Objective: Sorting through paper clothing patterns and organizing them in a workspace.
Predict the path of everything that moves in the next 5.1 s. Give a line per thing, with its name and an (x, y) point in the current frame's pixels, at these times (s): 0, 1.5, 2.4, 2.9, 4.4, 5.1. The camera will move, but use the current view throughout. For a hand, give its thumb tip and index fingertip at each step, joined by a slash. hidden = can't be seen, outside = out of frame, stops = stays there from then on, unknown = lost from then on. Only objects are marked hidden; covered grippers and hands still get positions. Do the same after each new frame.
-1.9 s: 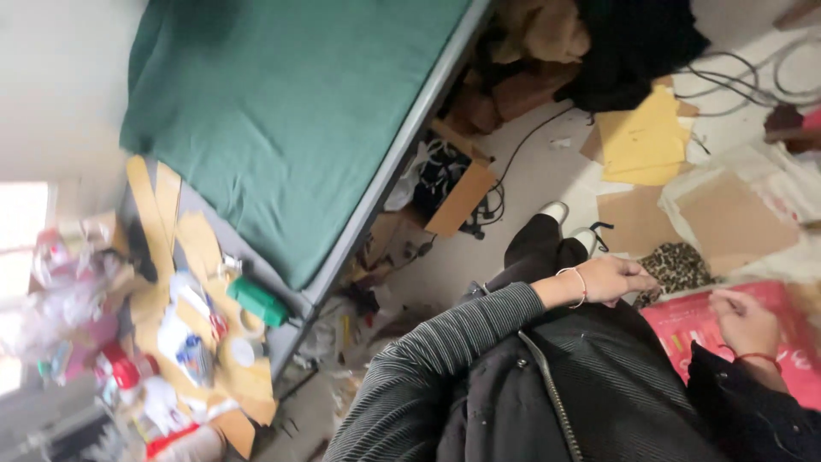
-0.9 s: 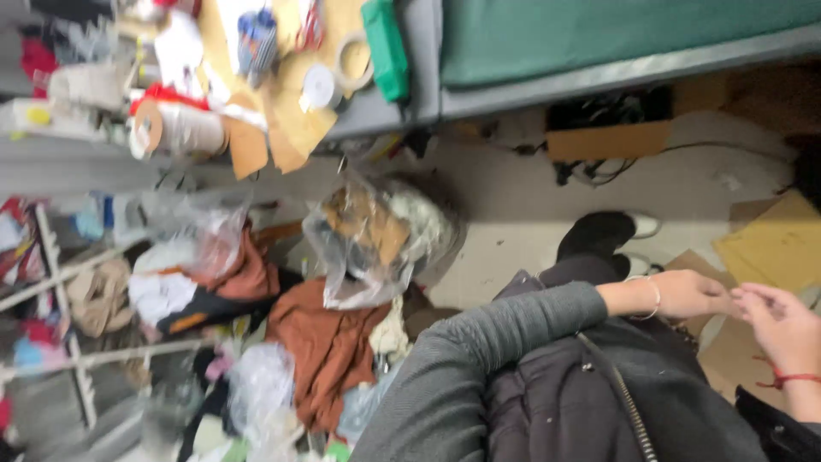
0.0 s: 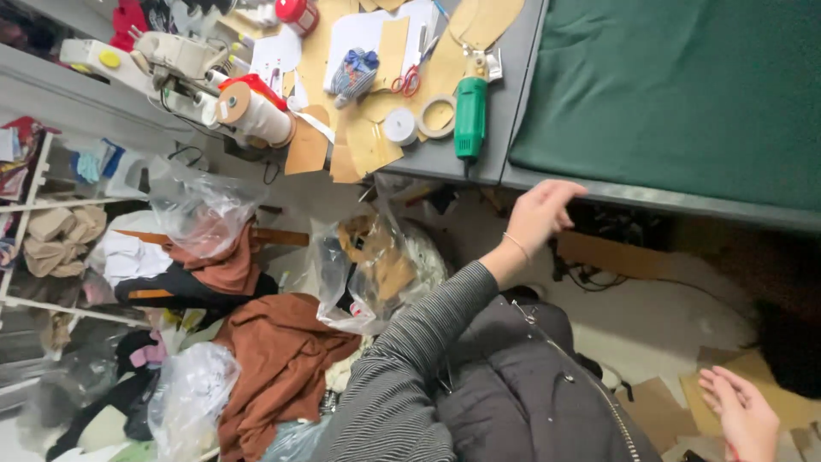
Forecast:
blue-gray knitted doll: (351, 77) outside hidden hidden hidden hidden
spiral notebook with loose papers: (381, 44) (381, 44) (386, 16) (416, 5) (433, 13) (437, 21)
long brown pattern piece: hidden (337, 127) (337, 127) (348, 69) hidden hidden
long tan pattern sheets: (321, 51) (321, 51) (321, 51) (321, 51) (345, 81) (332, 80)
left hand: (565, 192)/(579, 196) (344, 10)/outside (366, 25)/(356, 29) (353, 104)/(345, 99) (351, 83)/(348, 65) (332, 59)/(316, 44)
right hand: (720, 387)/(716, 380) (463, 91)/(465, 92) (373, 47)/(371, 11) (398, 30)/(400, 26) (407, 30)/(410, 25) (408, 27)/(412, 22)

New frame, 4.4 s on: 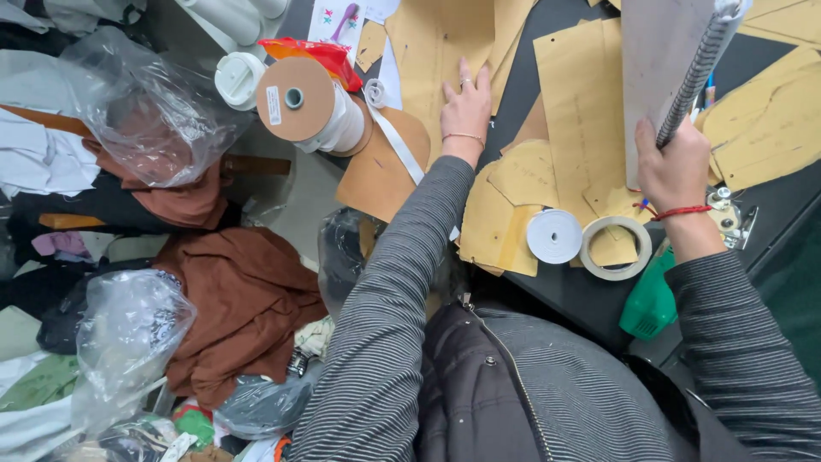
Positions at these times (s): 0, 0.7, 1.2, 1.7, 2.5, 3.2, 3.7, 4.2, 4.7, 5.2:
spiral notebook with loose papers: (673, 71) (668, 83) (590, 65) (508, 111) (508, 111) (508, 111) hidden hidden hidden hidden
green electric fabric cutter: (667, 282) (667, 282) (667, 282) (667, 282) (739, 274) (815, 436) hidden hidden hidden hidden
rounded yellow pattern pieces: (767, 122) (767, 122) (767, 122) (767, 122) (810, 115) outside hidden hidden hidden hidden
long tan pattern sheets: (449, 58) (438, 64) (453, 11) (453, 11) (453, 11) hidden hidden hidden hidden hidden
left hand: (473, 96)/(481, 65) (486, 91)/(470, 55) (352, 189)/(362, 186) (529, 252)/(552, 238) (729, 137)/(759, 62) outside outside outside outside outside
right hand: (646, 125)/(652, 114) (654, 124)/(662, 113) (573, 142)/(575, 119) (602, 187)/(601, 170) (659, 289)/(755, 295) outside outside outside outside outside

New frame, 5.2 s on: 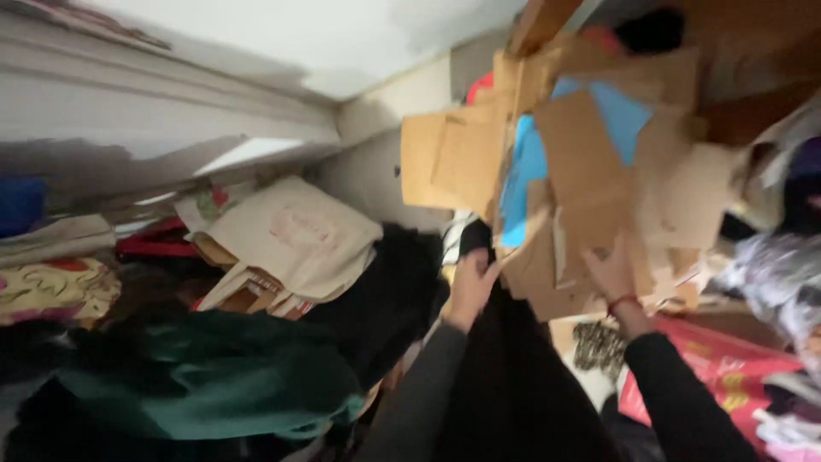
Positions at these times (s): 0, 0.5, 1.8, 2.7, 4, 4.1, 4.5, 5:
stack of brown and blue paper patterns: (603, 186) (614, 188) (666, 220) (672, 212) (671, 182) (669, 179) (658, 173) (659, 184)
left hand: (499, 269)/(485, 261) (553, 231)/(536, 219) (581, 205)/(572, 190) (560, 202)/(549, 165) (551, 235)/(552, 218) (486, 225)/(478, 229) (479, 200)/(466, 201) (566, 211)/(572, 174)
right hand: (579, 255)/(615, 230) (570, 213)/(591, 191) (636, 262)/(637, 253) (643, 243)/(641, 236) (635, 212)/(653, 220) (625, 206)/(634, 208) (612, 203)/(624, 204) (612, 198)/(620, 198)

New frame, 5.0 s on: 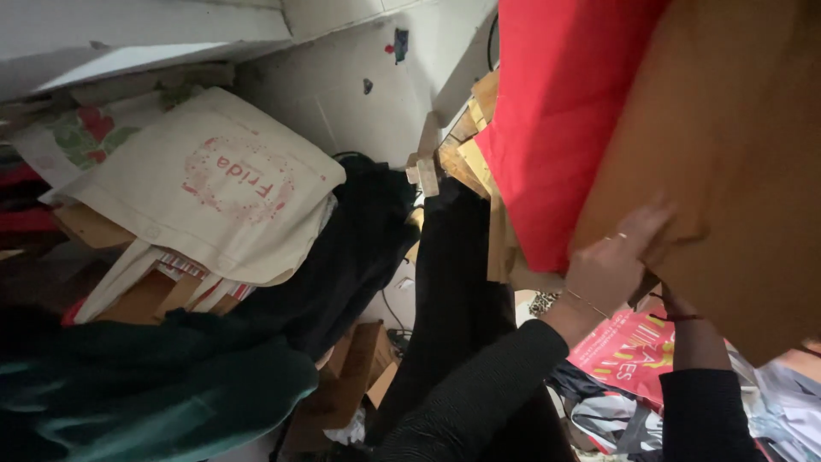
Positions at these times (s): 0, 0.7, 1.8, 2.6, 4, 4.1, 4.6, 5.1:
stack of brown and blue paper patterns: (712, 173) (664, 145) (688, 170) (708, 178) (719, 201) (721, 202) (687, 193) (737, 221)
bunch of yellow paper patterns: (481, 148) (481, 148) (481, 148) (481, 148) (481, 148) (481, 148) (481, 148) (508, 198)
left hand: (623, 250)/(653, 204) (613, 244)/(598, 239) (563, 230)/(531, 203) (607, 234)/(601, 213) (625, 298)/(631, 245) (630, 294)/(631, 243) (564, 231)/(535, 220) (676, 311)/(637, 235)
right hand: (680, 224)/(682, 216) (681, 226)/(683, 218) (684, 241)/(685, 263) (696, 257)/(699, 254) (690, 276)/(719, 255) (689, 274)/(720, 253) (672, 267)/(696, 255) (695, 282)/(727, 266)

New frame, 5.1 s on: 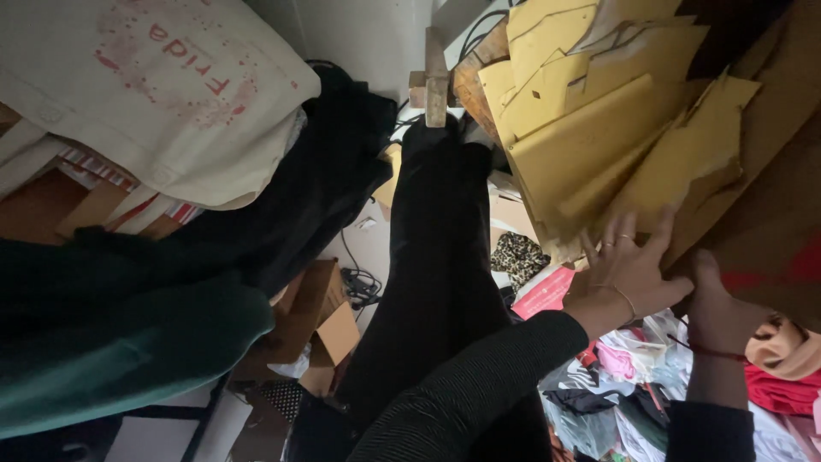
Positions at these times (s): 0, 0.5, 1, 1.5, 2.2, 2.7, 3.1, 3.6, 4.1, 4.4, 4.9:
stack of brown and blue paper patterns: (763, 199) (751, 189) (721, 173) (711, 154) (712, 164) (737, 208) (711, 165) (739, 176) (649, 109) (588, 130) (593, 136)
bunch of yellow paper patterns: (603, 128) (586, 130) (558, 121) (601, 125) (551, 98) (577, 128) (548, 123) (513, 70) stops
left hand: (687, 284)/(666, 201) (668, 286)/(656, 205) (585, 216)/(563, 188) (607, 246)/(570, 193) (582, 203)/(555, 164) (633, 252)/(638, 210) (565, 195)/(574, 169) (510, 149)/(500, 131) (476, 191)/(472, 156) (470, 185)/(456, 155) (492, 209)/(463, 183)
right hand: (703, 257)/(734, 244) (697, 254)/(731, 239) (692, 244)/(716, 238) (675, 238)/(706, 226) (674, 239)/(711, 223) (679, 248)/(717, 232) (685, 246)/(720, 232) (704, 255)/(733, 253) (518, 161)/(537, 143) (630, 203)/(640, 199) (682, 200)/(712, 191)

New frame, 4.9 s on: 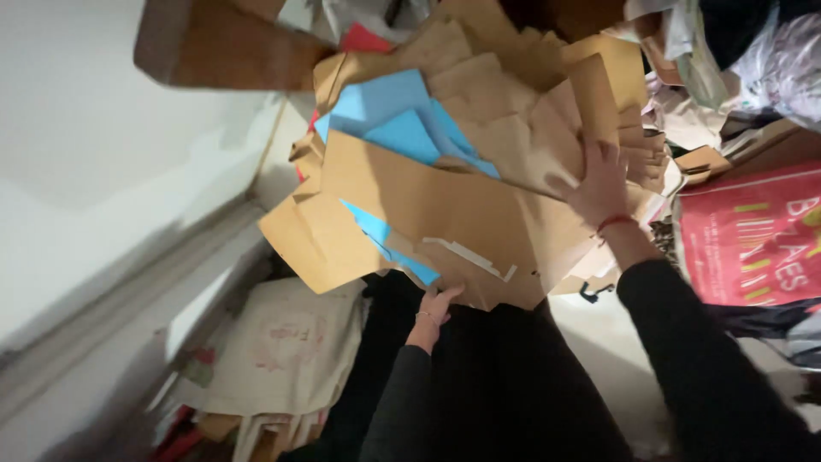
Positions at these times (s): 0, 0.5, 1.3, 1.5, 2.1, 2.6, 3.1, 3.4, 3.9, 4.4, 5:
stack of brown and blue paper patterns: (462, 193) (475, 181) (525, 176) (525, 184) (503, 194) (501, 189) (494, 218) (505, 221) (516, 221) (519, 213) (510, 212)
bunch of yellow paper patterns: (488, 132) (488, 132) (488, 132) (488, 132) (488, 132) (488, 132) (488, 132) (488, 132) (488, 132) (549, 163) (517, 171)
left hand: (459, 285)/(444, 277) (461, 295)/(448, 291) (545, 144)/(579, 58) (503, 153)/(534, 74) (469, 175)/(481, 168) (464, 173)/(476, 168) (481, 172)/(495, 167) (476, 207)/(499, 187) (534, 206)/(506, 208) (538, 208)/(521, 201) (526, 206)/(514, 199)
right hand: (550, 173)/(587, 130) (580, 168)/(612, 140) (581, 202)/(602, 184) (578, 227)/(583, 219) (588, 138)/(580, 119) (571, 204)/(574, 180) (512, 225)/(507, 207) (526, 214)/(512, 211) (599, 206)/(602, 203) (622, 199)/(623, 198) (561, 263)/(570, 266)

